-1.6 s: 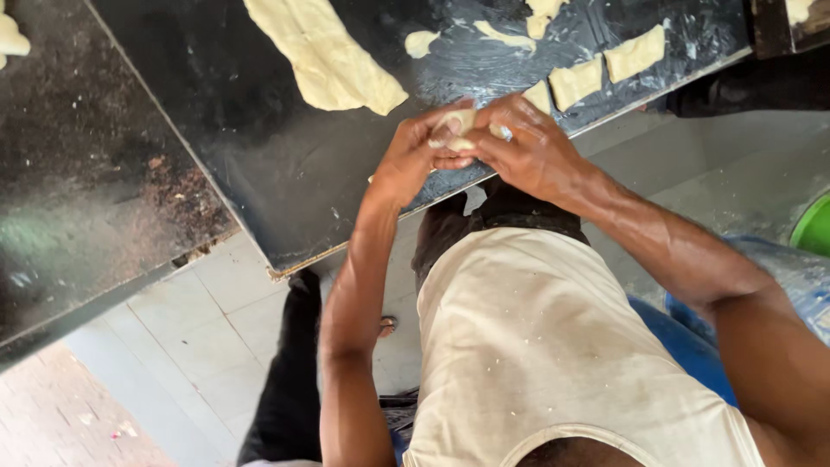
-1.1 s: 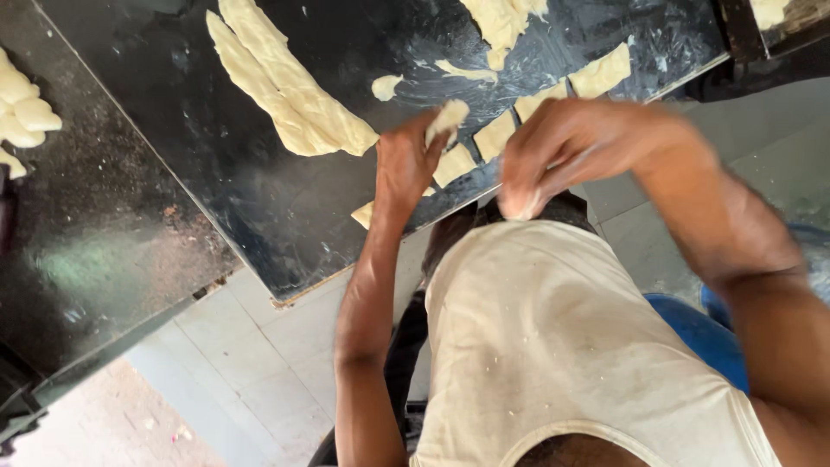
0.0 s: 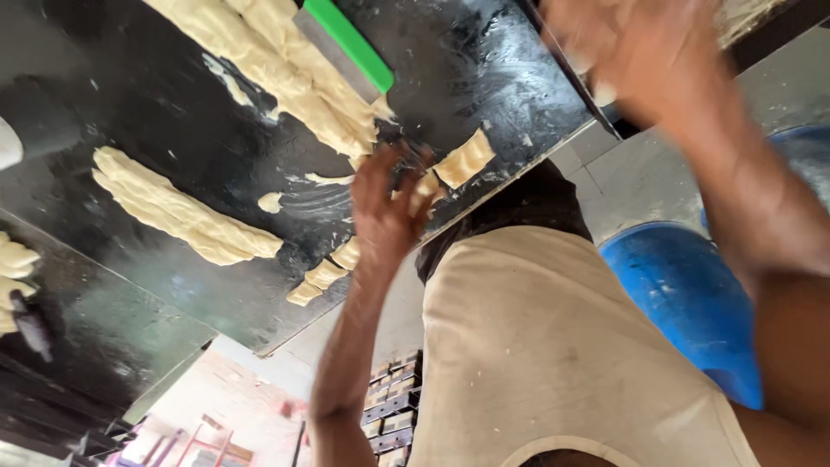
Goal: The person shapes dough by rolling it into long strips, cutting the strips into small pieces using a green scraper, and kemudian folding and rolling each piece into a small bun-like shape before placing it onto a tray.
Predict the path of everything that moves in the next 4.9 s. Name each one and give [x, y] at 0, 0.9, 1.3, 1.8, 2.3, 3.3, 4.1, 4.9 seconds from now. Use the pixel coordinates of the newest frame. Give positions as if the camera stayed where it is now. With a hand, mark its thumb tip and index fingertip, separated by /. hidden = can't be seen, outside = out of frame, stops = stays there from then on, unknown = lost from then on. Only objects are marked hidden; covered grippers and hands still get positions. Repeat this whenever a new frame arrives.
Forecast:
small dough piece: [464, 158] [464, 158] [391, 215] [368, 251] [455, 301] hidden hidden hidden
small dough piece: [427, 189] [427, 189] [427, 189] [419, 203] [411, 216] [390, 255] [364, 239] [391, 228]
left hand: [440, 191]/[425, 156] [340, 169]/[319, 151] [381, 198]/[382, 174] [372, 244]/[383, 212] [403, 215]/[399, 193] [382, 244]/[371, 225] [367, 245]/[358, 226] [400, 236]/[379, 205]
right hand: [580, 72]/[569, 49] [398, 189]/[371, 195] [401, 218]/[390, 198] [385, 259]/[377, 243] [463, 282]/[439, 276] unknown

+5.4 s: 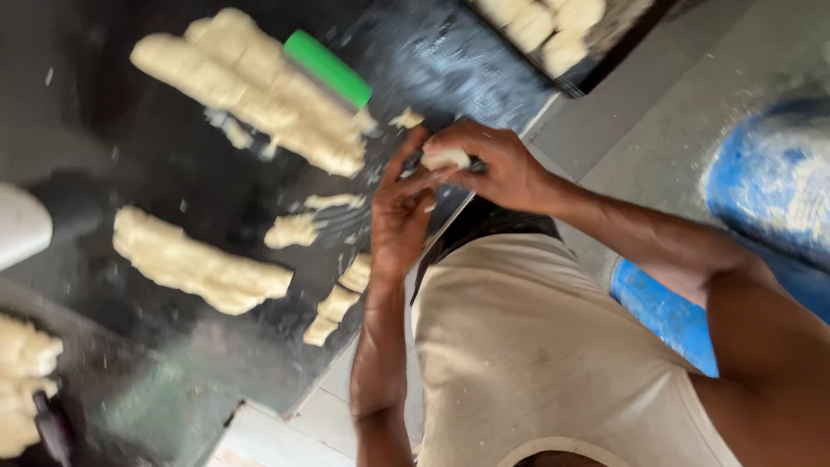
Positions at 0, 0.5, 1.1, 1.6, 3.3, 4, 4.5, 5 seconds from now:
small dough piece: [357, 272] [357, 272] [308, 321] [268, 333] hidden hidden hidden hidden
small dough piece: [337, 302] [337, 302] hidden hidden hidden [218, 311] [228, 193] [323, 244]
soft pale lump of dough: [292, 231] [292, 231] [292, 231] [292, 231] [292, 231] [218, 226] [236, 219] [254, 212]
left hand: [430, 188]/[436, 155] [344, 274]/[331, 259] [335, 307]/[318, 290] [308, 288]/[301, 263] [280, 240]/[268, 229] [228, 307]/[188, 308] [238, 188]/[239, 171] [339, 246]/[316, 201]

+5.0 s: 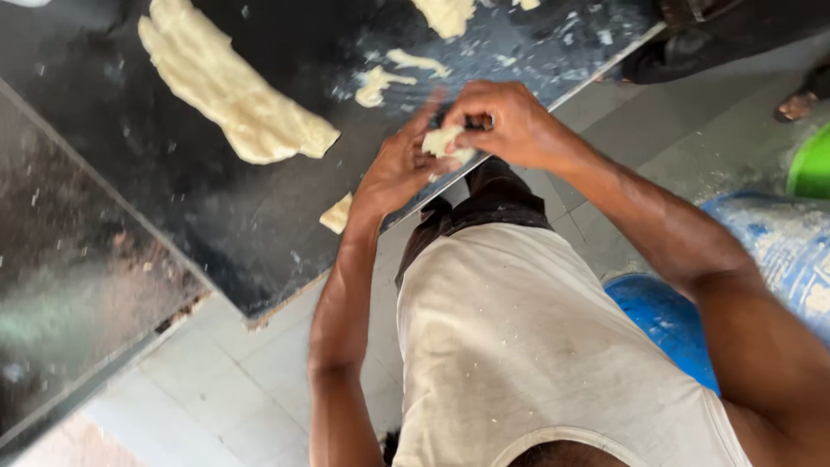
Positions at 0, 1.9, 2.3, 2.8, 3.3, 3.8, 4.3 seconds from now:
small dough piece: [337, 214] [337, 214] [273, 228] [388, 159] [394, 128] [450, 96] [443, 106]
tiny dough scrap: [525, 4] [525, 4] [525, 4] outside outside hidden hidden
left hand: [449, 156]/[443, 100] [315, 223]/[311, 202] [280, 251]/[257, 224] [390, 165]/[382, 145] [395, 121]/[392, 108] [443, 122]/[448, 92] [439, 142]/[432, 107]

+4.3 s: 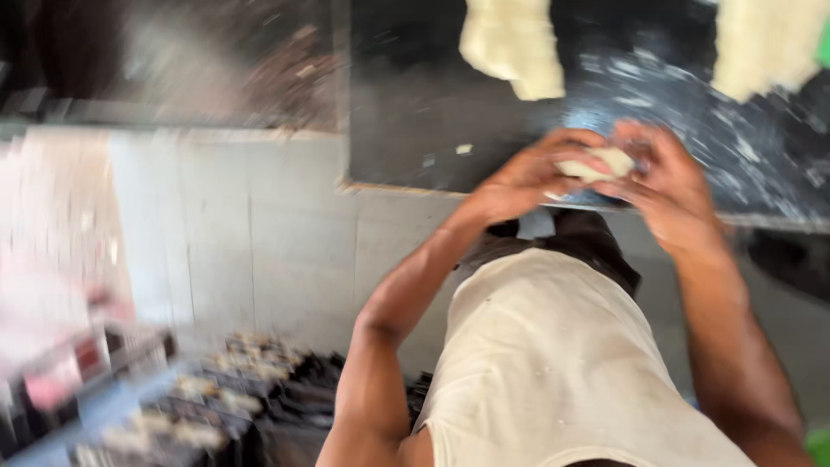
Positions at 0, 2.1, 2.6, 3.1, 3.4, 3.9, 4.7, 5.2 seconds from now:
long dough strip: hidden [673, 11] [609, 94] [556, 162] [530, 157] [585, 174] [671, 175] [597, 176]
left hand: [579, 189]/[601, 160] [516, 225]/[518, 211] [568, 163]/[553, 85] [451, 160]/[446, 129] [529, 205]/[525, 139] [551, 194]/[529, 162] [486, 194]/[490, 152] [411, 209]/[403, 153]
right hand: [604, 183]/[628, 146] outside unknown

